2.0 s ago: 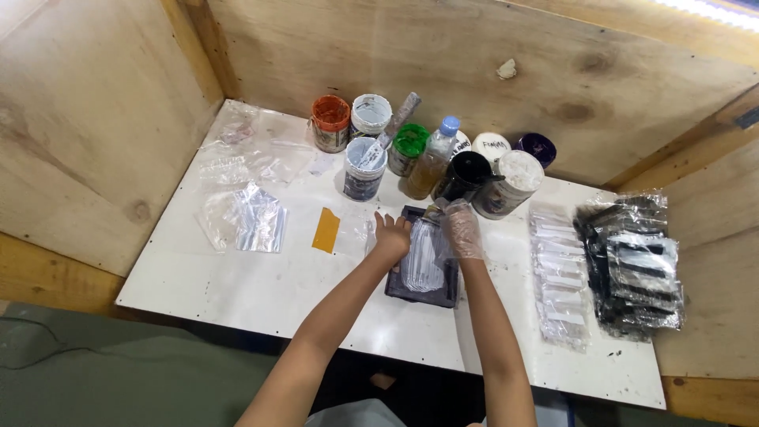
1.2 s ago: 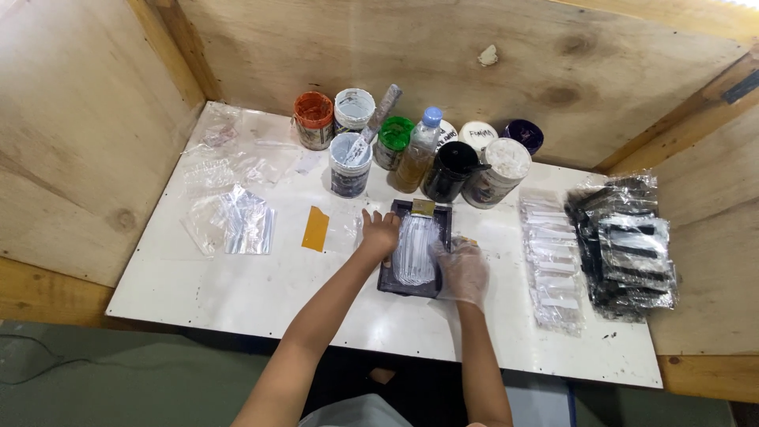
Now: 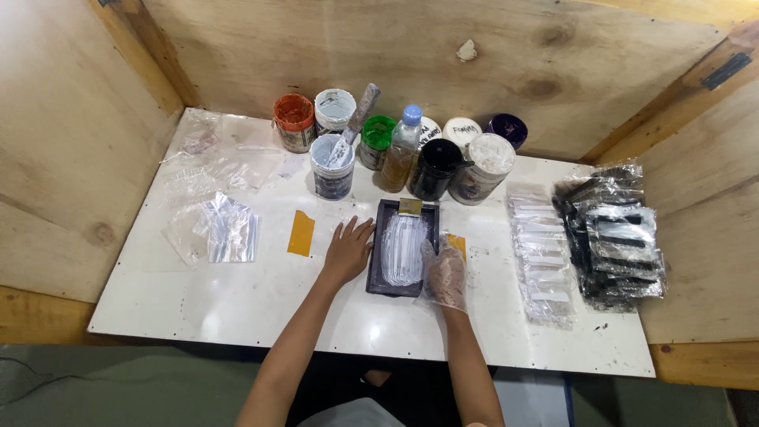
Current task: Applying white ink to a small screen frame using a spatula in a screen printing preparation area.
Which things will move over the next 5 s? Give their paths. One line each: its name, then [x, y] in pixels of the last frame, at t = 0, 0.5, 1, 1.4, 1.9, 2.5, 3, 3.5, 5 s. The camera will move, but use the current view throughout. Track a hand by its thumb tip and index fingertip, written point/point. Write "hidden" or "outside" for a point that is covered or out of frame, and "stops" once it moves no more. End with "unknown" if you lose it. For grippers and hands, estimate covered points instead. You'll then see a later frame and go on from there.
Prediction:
small dark screen printing frame: [403, 249] [402, 249] [412, 244] [471, 247] [502, 258] [507, 261] [470, 253] [370, 252] [363, 242]
left hand: [371, 242]/[374, 227] [367, 244]/[371, 230] [366, 246]/[372, 229] [365, 243]/[371, 229] [375, 248]/[380, 232] [442, 283]/[441, 265] [404, 249]/[405, 231] [328, 225]/[335, 217] [335, 230]/[337, 222]
right hand: [427, 245]/[443, 237] [422, 243]/[437, 237] [432, 238]/[441, 232] [490, 250]/[500, 248] [526, 273]/[538, 266] [534, 274]/[547, 273] [487, 256]/[500, 253] [396, 245]/[408, 241] [386, 225]/[397, 224]

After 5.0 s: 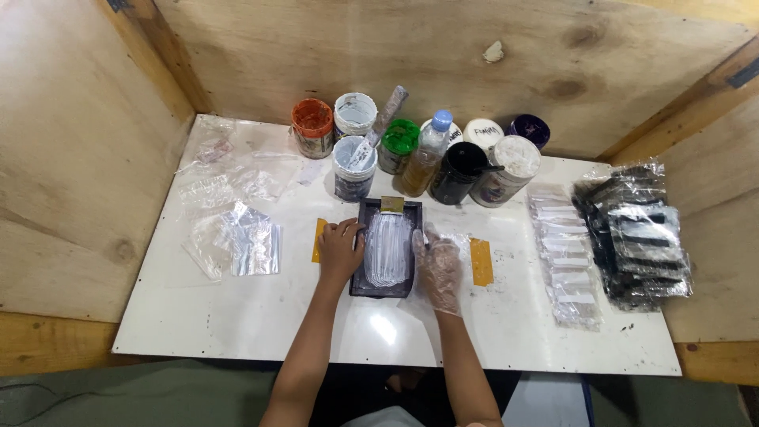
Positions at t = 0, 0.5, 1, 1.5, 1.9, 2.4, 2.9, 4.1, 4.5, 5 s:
small yellow squeegee: [393, 205] [392, 203] [395, 226] [392, 265] [397, 232] [387, 245] [396, 266] [399, 258] [392, 208] [392, 202]
right hand: [413, 231]/[423, 229] [397, 199]/[397, 194] [404, 222]/[403, 221] [398, 263]/[399, 264] [401, 241]/[402, 243] [398, 241]/[396, 229] [398, 272]/[397, 266] [410, 260]/[413, 267] [401, 211]/[395, 203] [405, 188]/[406, 180]

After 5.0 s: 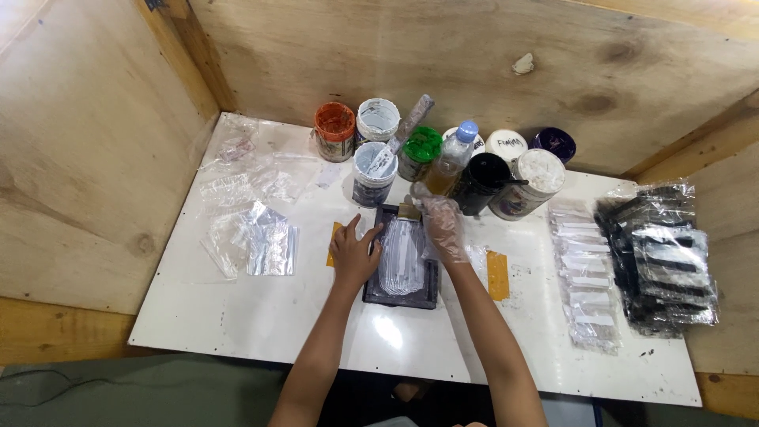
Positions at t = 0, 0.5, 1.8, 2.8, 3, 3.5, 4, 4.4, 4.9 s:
small dark screen printing frame: [402, 256] [401, 256] [407, 253] [403, 257] [407, 255] [417, 255] [453, 251] [436, 255] [380, 264]
left hand: [375, 243]/[381, 228] [363, 239]/[365, 227] [367, 245]/[369, 234] [360, 245]/[362, 234] [359, 244]/[365, 234] [352, 237]/[355, 228] [355, 236]/[356, 234] [351, 239]/[350, 236] [343, 237]/[341, 232]
right hand: [421, 198]/[422, 190] [436, 261]/[470, 234] [423, 252]/[450, 242] [431, 251]/[451, 250] [434, 246]/[454, 239] [445, 259]/[466, 245] [483, 256]/[500, 253] [467, 257]/[490, 244] [410, 260]/[423, 247]

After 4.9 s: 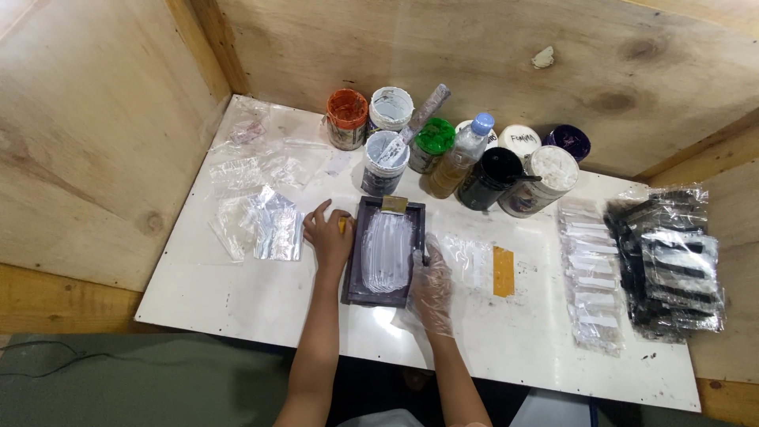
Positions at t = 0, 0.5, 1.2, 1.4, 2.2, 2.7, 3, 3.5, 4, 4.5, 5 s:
small dark screen printing frame: [385, 253] [421, 249] [519, 264] [544, 270] [549, 263] [553, 266] [557, 266] [518, 267] [411, 262] [394, 255] [379, 250]
left hand: [348, 224]/[346, 219] [359, 225]/[359, 224] [454, 288]/[458, 280] [470, 289]/[475, 278] [476, 280]/[477, 275] [482, 279]/[483, 278] [490, 281]/[493, 276] [423, 242]/[424, 235] [370, 256]/[356, 221] [352, 233]/[350, 219] [355, 228]/[352, 222]
right hand: [416, 250]/[428, 237] [455, 249]/[463, 241] [555, 281]/[569, 273] [578, 292]/[592, 287] [582, 285]/[596, 280] [588, 286]/[600, 281] [593, 289]/[607, 286] [549, 279]/[555, 268] [446, 256]/[448, 245] [426, 251]/[428, 243] [407, 249]/[411, 244]

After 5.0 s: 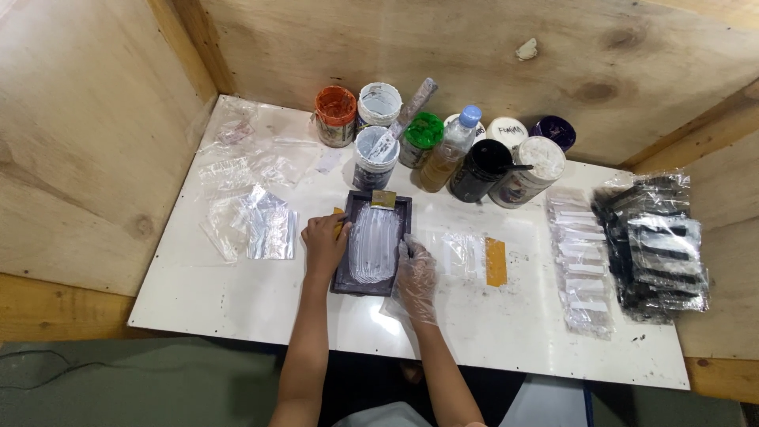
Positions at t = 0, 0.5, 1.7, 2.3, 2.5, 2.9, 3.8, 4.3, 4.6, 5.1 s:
small yellow squeegee: [383, 199] [383, 199] [368, 208] [372, 231] [371, 250] [371, 247] [371, 270] [370, 223] [370, 247] [373, 269]
right hand: [402, 242]/[405, 237] [393, 249]/[399, 242] [382, 213]/[383, 204] [380, 235]/[381, 239] [383, 256]/[384, 261] [381, 244]/[383, 250] [388, 273]/[395, 275] [380, 233]/[381, 233] [383, 254]/[382, 256] [385, 258]/[386, 259]

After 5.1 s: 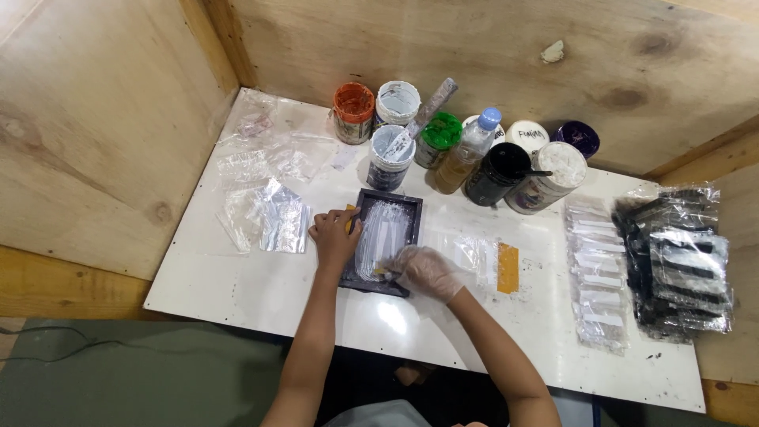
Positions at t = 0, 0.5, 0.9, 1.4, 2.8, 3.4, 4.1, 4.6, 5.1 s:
small yellow squeegee: [383, 269] [381, 227] [380, 267] [384, 251] [387, 255] [384, 227] [392, 198] stops
right hand: [396, 257]/[397, 258] [395, 221]/[393, 227] [404, 255]/[403, 253] [397, 252]/[397, 243] [396, 261]/[398, 266] [376, 239]/[388, 238] [398, 199]/[395, 189] [440, 175]/[438, 193] [569, 229]/[551, 239]

